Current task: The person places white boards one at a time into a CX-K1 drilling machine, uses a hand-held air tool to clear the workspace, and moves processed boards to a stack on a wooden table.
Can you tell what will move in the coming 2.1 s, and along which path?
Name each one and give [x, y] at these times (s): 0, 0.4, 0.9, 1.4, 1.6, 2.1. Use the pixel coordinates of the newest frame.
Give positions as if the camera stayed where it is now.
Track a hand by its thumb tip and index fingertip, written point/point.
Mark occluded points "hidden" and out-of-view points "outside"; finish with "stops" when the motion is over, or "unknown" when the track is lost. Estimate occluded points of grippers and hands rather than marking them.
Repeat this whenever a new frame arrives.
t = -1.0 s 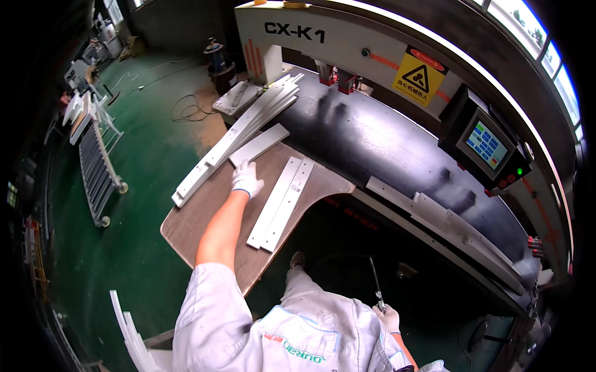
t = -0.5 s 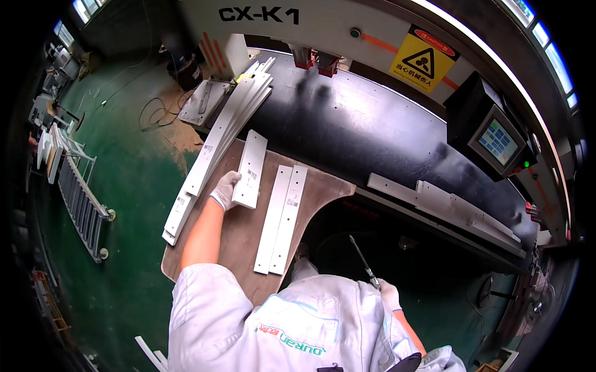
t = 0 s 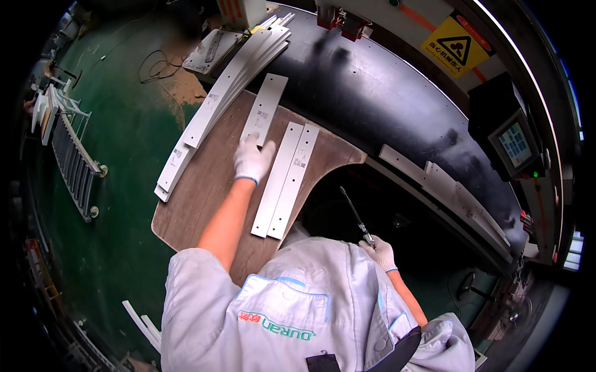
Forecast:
pair of drilled white boards: [286, 180] [285, 181] [278, 190] [251, 234] [244, 234] [227, 216]
long-nozzle air gun: [359, 221] [358, 214] [371, 226] [377, 223] [375, 222] [361, 218]
left hand: [280, 144]/[263, 133] [293, 204]/[267, 184] [258, 184]/[285, 173] [243, 240]/[261, 226] [237, 244]/[253, 228] [238, 241]/[202, 237]
right hand: [365, 243]/[369, 240] [367, 233]/[373, 235] [385, 239]/[388, 236] [388, 237]/[389, 234] [387, 237]/[388, 232] [374, 233]/[377, 228]

